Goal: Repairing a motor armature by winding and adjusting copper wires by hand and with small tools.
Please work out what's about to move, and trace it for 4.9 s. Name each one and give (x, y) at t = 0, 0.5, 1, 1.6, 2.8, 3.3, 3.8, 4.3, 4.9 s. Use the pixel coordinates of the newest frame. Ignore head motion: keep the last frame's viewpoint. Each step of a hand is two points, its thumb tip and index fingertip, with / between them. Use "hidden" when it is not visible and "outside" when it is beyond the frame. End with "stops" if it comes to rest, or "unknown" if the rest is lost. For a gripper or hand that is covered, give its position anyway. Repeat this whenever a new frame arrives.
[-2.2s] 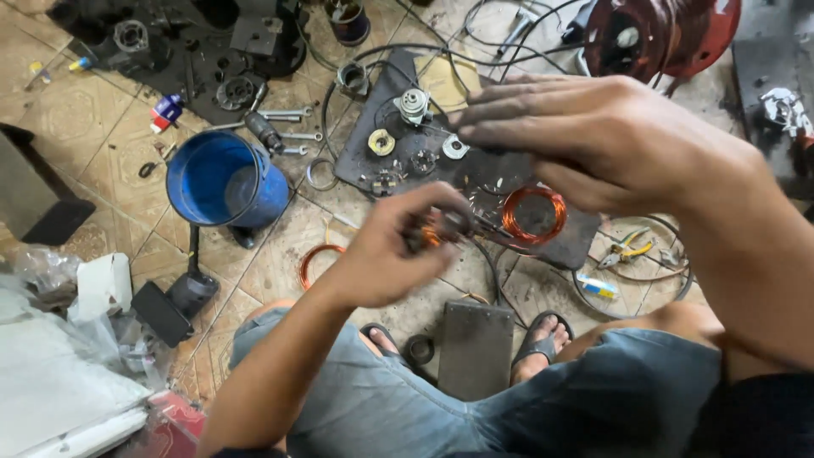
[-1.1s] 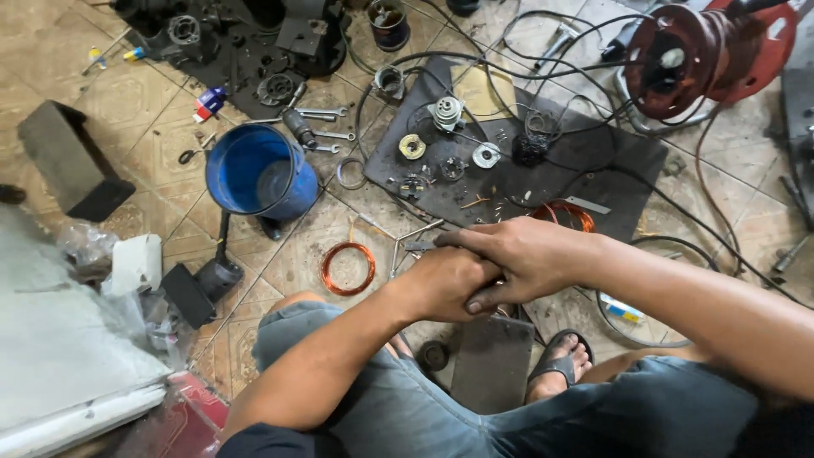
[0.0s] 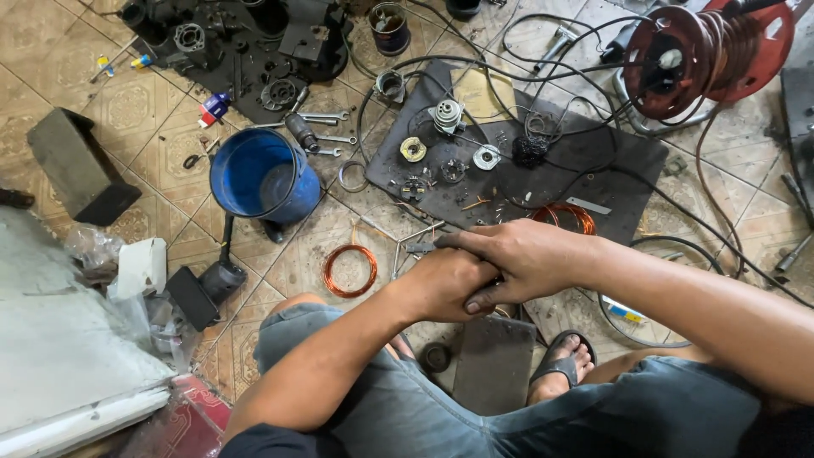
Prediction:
copper-wound motor armature: hidden hidden (484, 270) (479, 267) (448, 222) (448, 235) (439, 213) stops
left hand: (486, 305)/(479, 287) (485, 302)/(482, 283) (484, 284)/(496, 259) (480, 282)/(492, 256) (466, 235)/(467, 158) (468, 247)/(477, 215) (456, 214)/(457, 193) (467, 215)/(462, 206) (469, 221)/(459, 205)
right hand: (471, 311)/(443, 241) (471, 309)/(441, 238) (583, 205)/(573, 188) (512, 232)/(499, 215) (647, 95)/(628, 49) (503, 223)/(483, 201) (475, 230)/(470, 205) (474, 233)/(466, 214) (475, 232)/(460, 209)

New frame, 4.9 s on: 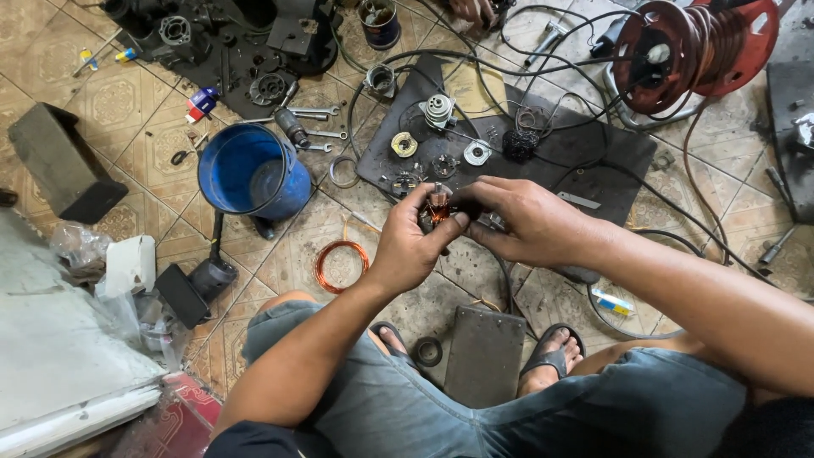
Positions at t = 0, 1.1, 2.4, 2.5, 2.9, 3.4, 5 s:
copper-wound motor armature: (435, 212) (422, 207) (422, 207) (423, 206) (422, 206) (424, 215) (391, 170)
loose strand of copper wire: hidden hidden hidden hidden hidden (442, 207) (468, 159)
left hand: (463, 216)/(453, 200) (444, 203)/(440, 195) (447, 204)/(441, 196) (446, 204)/(440, 196) (445, 204)/(441, 196) (412, 191)/(434, 189) (384, 159)/(394, 152)
right hand: (468, 227)/(453, 204) (468, 229)/(457, 204) (471, 232)/(469, 211) (470, 232)/(470, 211) (472, 232)/(467, 211) (472, 227)/(460, 201) (596, 178)/(599, 174)

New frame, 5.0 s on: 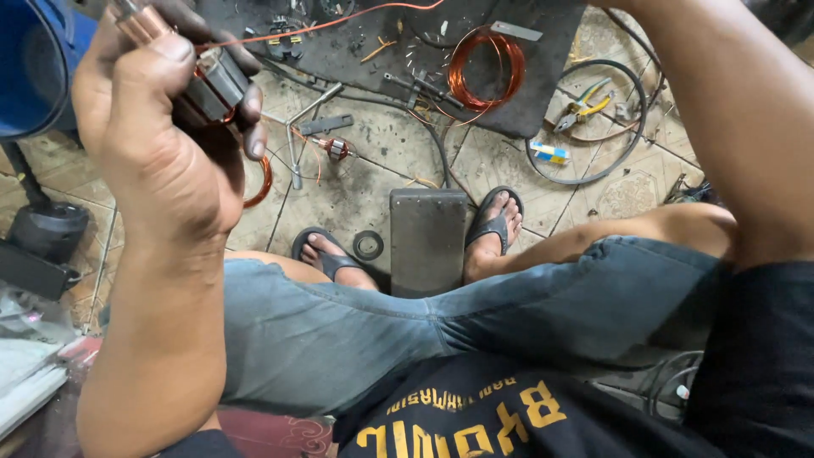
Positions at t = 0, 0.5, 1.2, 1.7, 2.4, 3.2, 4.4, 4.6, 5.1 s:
copper-wound motor armature: (197, 74) (208, 62) (237, 70) (288, 99) (328, 125) (336, 154) (329, 146) (326, 150) (240, 130)
loose strand of copper wire: (333, 22) (336, 15) (337, 36) (380, 64) hidden hidden (389, 141) (409, 97) (311, 50)
small dark metal wire cutters: hidden hidden outside outside (381, 134) (413, 142) (476, 120) (491, 100) (365, 122)
left hand: (171, 53)/(185, 34) (193, 46)/(198, 15) (230, 52)/(234, 36) (282, 67)/(289, 67) (344, 124)/(344, 105) (320, 149)/(350, 106) (339, 170)/(345, 117) (337, 171)/(332, 111) (262, 148)/(234, 85)
right hand: (521, 13)/(523, 5) (527, 53)/(534, 29) outside outside (398, 151)/(380, 124) (384, 146)/(377, 145) (425, 123)/(425, 123) (433, 106)/(443, 26) (390, 131)/(342, 86)

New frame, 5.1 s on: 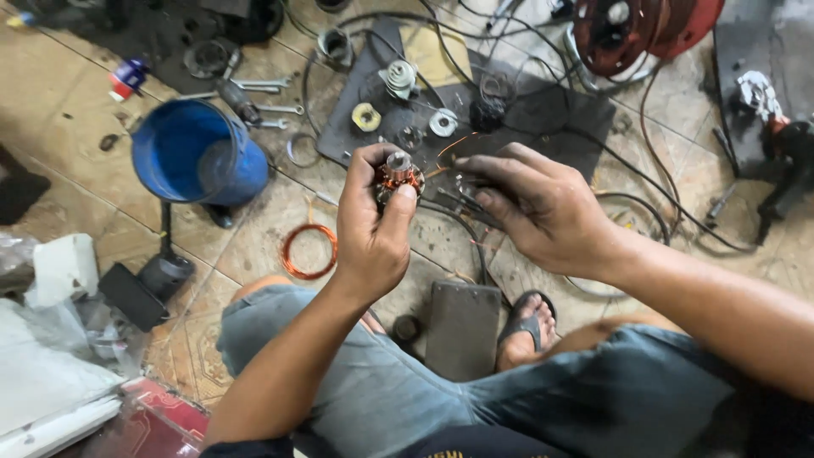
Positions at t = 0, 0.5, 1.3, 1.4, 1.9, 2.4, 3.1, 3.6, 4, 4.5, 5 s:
copper-wound motor armature: (398, 181) (356, 164) (385, 170) (391, 169) (387, 169) (376, 165) stops
small dark metal wire cutters: (471, 188) (415, 153) (430, 168) (439, 167) (442, 163) (448, 159) hidden hidden hidden hidden hidden
left hand: (406, 193)/(404, 157) (365, 175)/(367, 147) (396, 186)/(394, 149) (401, 185)/(399, 149) (395, 183)/(401, 157) (388, 177)/(390, 152) (385, 173)/(390, 150) (386, 178)/(391, 152) stops
right hand: (484, 195)/(463, 166) (413, 165)/(412, 157) (408, 170)/(412, 171) (413, 167)/(420, 169) (423, 166)/(424, 168) (431, 156)/(434, 149) (416, 171)/(404, 159) (419, 170)/(415, 159) (414, 170)/(413, 164) stops

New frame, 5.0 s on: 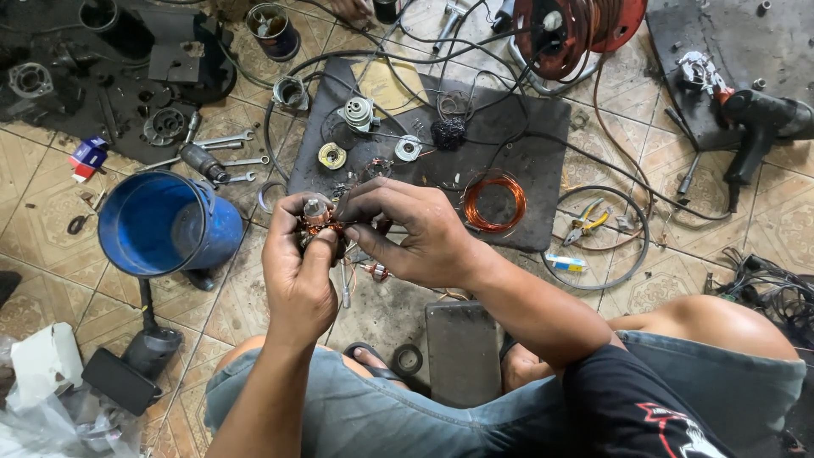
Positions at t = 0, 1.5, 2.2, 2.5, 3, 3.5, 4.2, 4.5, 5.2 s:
copper-wound motor armature: (318, 220) (316, 221) (306, 217) (307, 213) (300, 211) (291, 211) (304, 214) stops
small dark metal wire cutters: hidden (381, 226) (370, 216) (374, 215) (376, 221) (369, 214) (378, 218) stops
left hand: (330, 231)/(331, 207) (326, 232)/(325, 204) (318, 227)/(314, 197) (316, 225)/(315, 197) (313, 226)/(312, 198) (307, 223)/(299, 196) (315, 227)/(309, 197) stops
right hand: (348, 223)/(344, 219) (346, 219)/(346, 208) (339, 218)/(335, 206) (337, 211)/(339, 204) (331, 214)/(346, 214) (345, 202)/(352, 194) (333, 212)/(344, 207) stops

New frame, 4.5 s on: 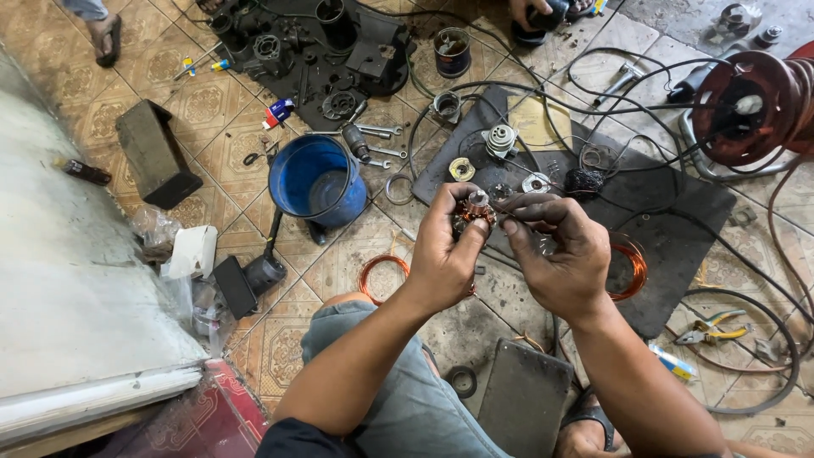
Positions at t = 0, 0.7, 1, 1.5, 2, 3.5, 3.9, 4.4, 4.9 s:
small dark metal wire cutters: (541, 238) (537, 240) (538, 240) (537, 240) (533, 239) (530, 243) (529, 241) (529, 232) (518, 227)
right hand: (505, 219)/(518, 220) (501, 219)/(515, 222) (498, 220)/(508, 225) (504, 220)/(517, 224) (501, 226)/(516, 225) (503, 220)/(527, 239) (503, 222)/(527, 239) (504, 226)/(525, 231) (501, 225)/(516, 222)

